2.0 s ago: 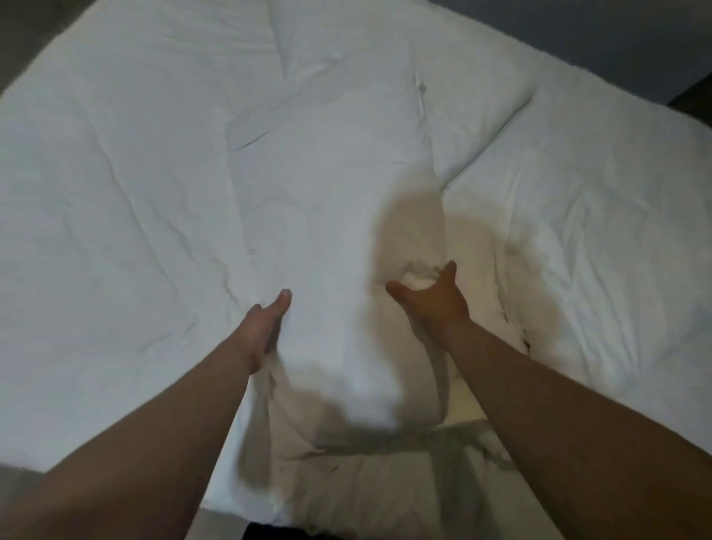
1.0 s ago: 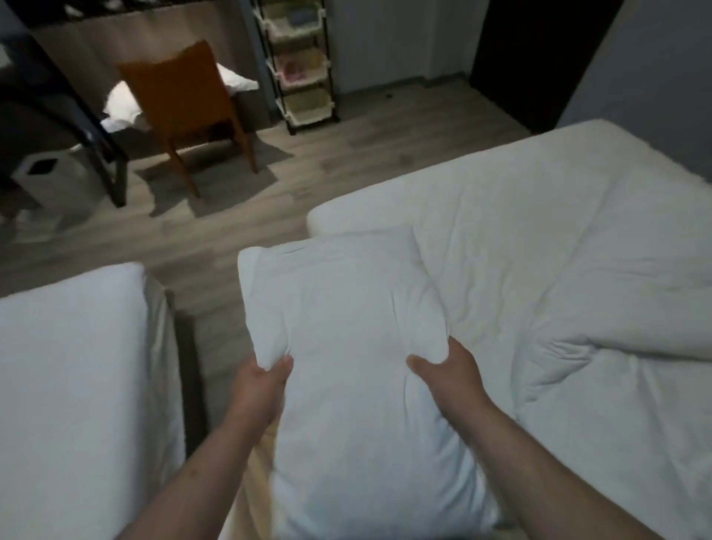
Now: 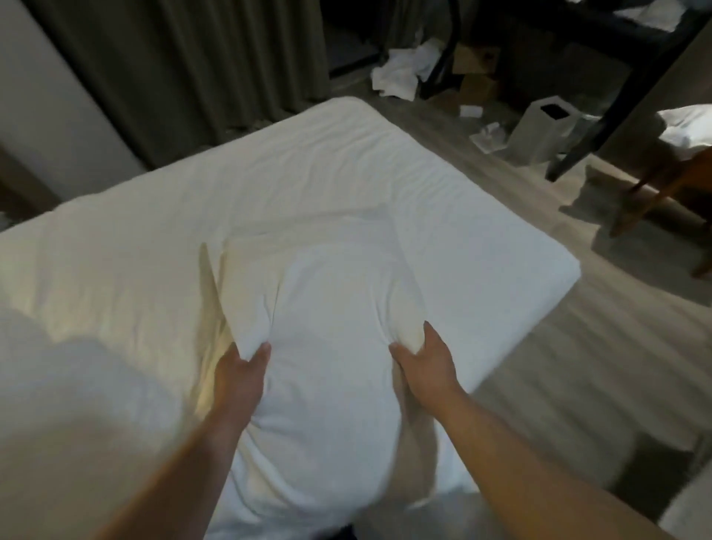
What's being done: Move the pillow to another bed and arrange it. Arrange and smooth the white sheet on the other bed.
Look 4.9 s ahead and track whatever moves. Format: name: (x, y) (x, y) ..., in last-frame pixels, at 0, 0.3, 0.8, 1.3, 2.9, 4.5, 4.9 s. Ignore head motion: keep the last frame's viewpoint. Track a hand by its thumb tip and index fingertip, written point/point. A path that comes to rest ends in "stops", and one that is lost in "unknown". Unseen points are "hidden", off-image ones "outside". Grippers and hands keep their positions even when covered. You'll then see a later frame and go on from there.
white pillow: (323, 362) (290, 335) (313, 334) (313, 334) hidden hidden hidden
left hand: (268, 342)/(257, 337) (260, 346)/(230, 345) (290, 383)/(276, 376) outside outside unknown
right hand: (393, 344)/(405, 326) (348, 361)/(362, 327) (424, 435)/(427, 423) outside outside unknown

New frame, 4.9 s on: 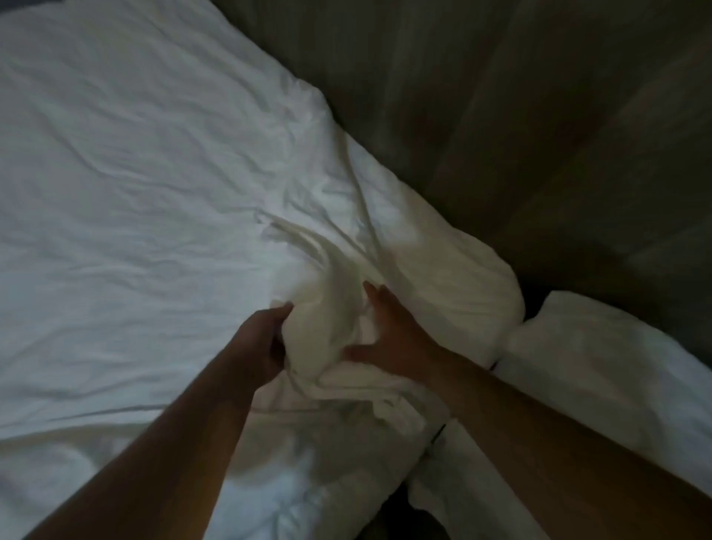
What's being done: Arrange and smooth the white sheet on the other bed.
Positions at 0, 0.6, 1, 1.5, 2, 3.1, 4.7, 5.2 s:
white duvet sheet: (145, 223) (268, 240) (161, 255) outside outside outside outside outside
left hand: (294, 306)/(312, 312) (361, 401)/(331, 391) (320, 392)/(317, 381) outside outside outside outside unknown
right hand: (341, 344)/(365, 285) (522, 288)/(521, 297) (386, 369)/(387, 366) (108, 466)/(112, 428) outside outside outside outside

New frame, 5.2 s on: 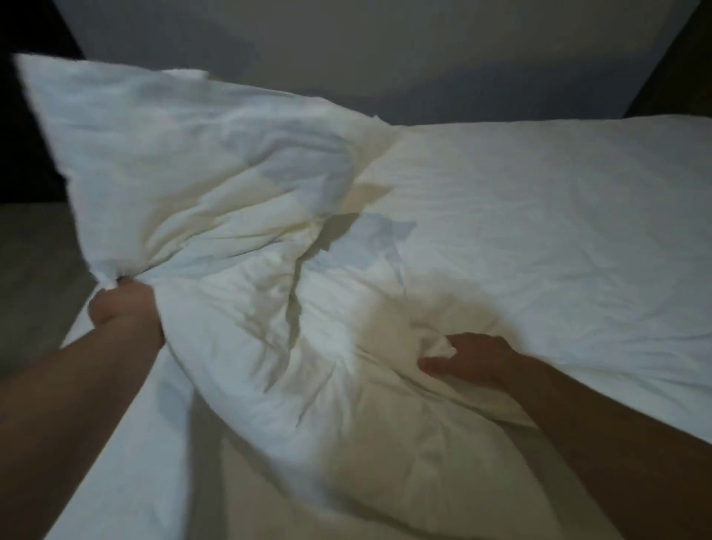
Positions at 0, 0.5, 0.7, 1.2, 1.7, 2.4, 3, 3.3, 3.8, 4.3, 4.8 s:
white duvet sheet: (412, 245) (406, 284) (410, 302) (482, 393) (403, 420) (449, 430) (346, 415) stops
right hand: (414, 361)/(434, 340) (306, 414)/(337, 365) (297, 521)/(290, 504) outside outside outside unknown

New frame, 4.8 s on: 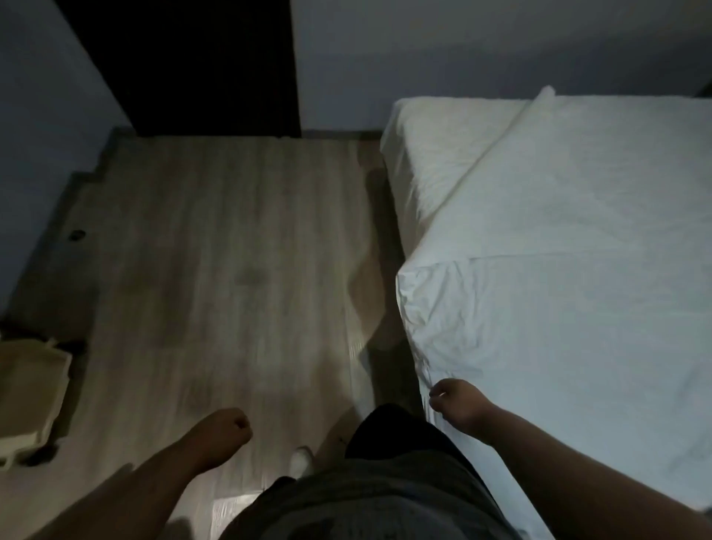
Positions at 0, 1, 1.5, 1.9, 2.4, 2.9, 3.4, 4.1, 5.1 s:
white duvet sheet: (601, 284) (601, 284) (601, 284) (627, 247) (601, 202) (536, 134) (502, 121) (529, 93) (529, 35)
left hand: (249, 430)/(249, 433) (373, 207)/(367, 209) (466, 192)/(472, 188) (483, 210)/(492, 208) (521, 135)/(515, 142) (417, 94)/(413, 96) (393, 92)/(385, 100) (398, 95)/(396, 99) (417, 25)/(419, 33)
right hand: (434, 403)/(432, 403) (468, 268)/(464, 273) (504, 241)/(520, 250) (564, 218)/(563, 247) (495, 163)/(504, 154) (426, 131)/(438, 136) (405, 123)/(415, 128) (417, 113)/(423, 123) (422, 54)/(423, 65)

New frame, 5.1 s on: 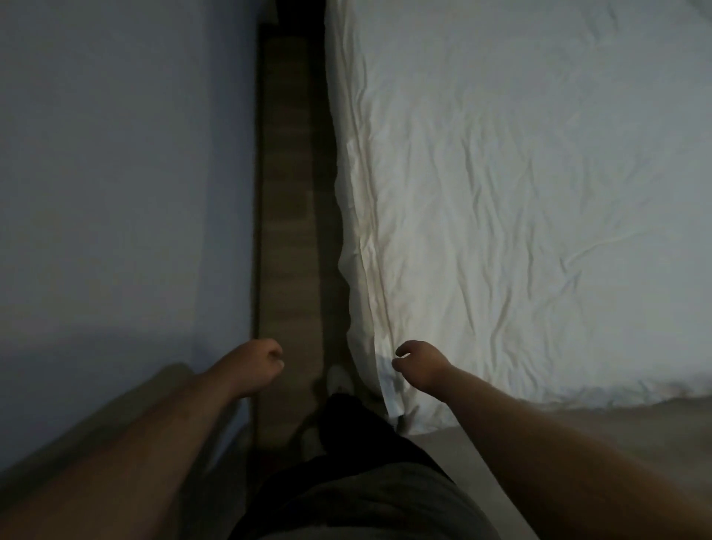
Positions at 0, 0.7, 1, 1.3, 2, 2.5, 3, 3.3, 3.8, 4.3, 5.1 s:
white duvet sheet: (567, 178) (512, 171) (516, 172) (533, 157) (602, 194) (667, 220) (686, 236) outside outside outside outside
left hand: (280, 361)/(280, 352) (378, 244)/(377, 241) (390, 235)/(390, 238) (429, 208)/(427, 202) (498, 198)/(502, 191) (541, 307)/(514, 262) (534, 308)/(514, 275) (564, 331)/(523, 297) (536, 339)/(511, 324) (622, 344)/(590, 319) (646, 334)/(591, 335)
right hand: (395, 361)/(397, 354) (382, 295)/(406, 296) (408, 304)/(406, 305) (457, 302)/(457, 294) (532, 295)/(530, 284) (579, 291)/(590, 296) (619, 350)/(616, 350) (614, 325)/(617, 338) (601, 323)/(598, 322) outside/(711, 310) outside

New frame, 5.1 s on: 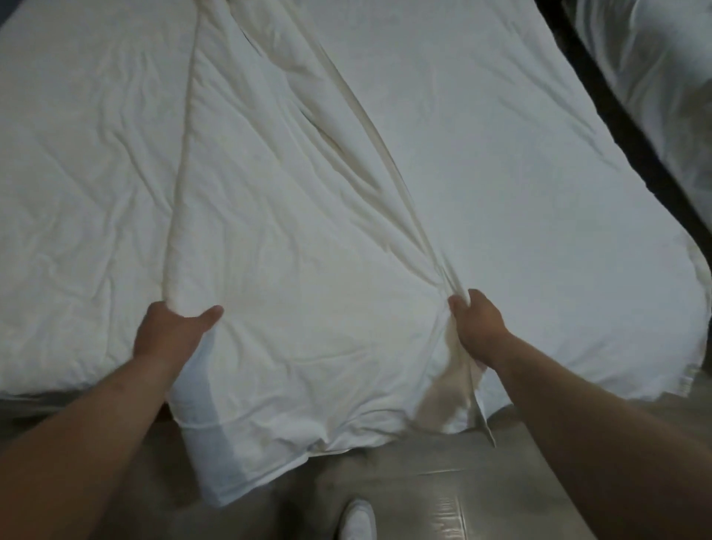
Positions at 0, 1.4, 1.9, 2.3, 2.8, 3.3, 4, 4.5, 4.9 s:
white duvet sheet: (434, 189) (411, 200) (429, 109) stops
left hand: (225, 306)/(176, 312) (228, 326)/(179, 321) (233, 452)/(226, 422) outside outside outside outside outside outside
right hand: (455, 296)/(460, 301) (461, 316)/(466, 321) (457, 469)/(452, 452) (374, 517)/(353, 484) outside outside outside outside outside

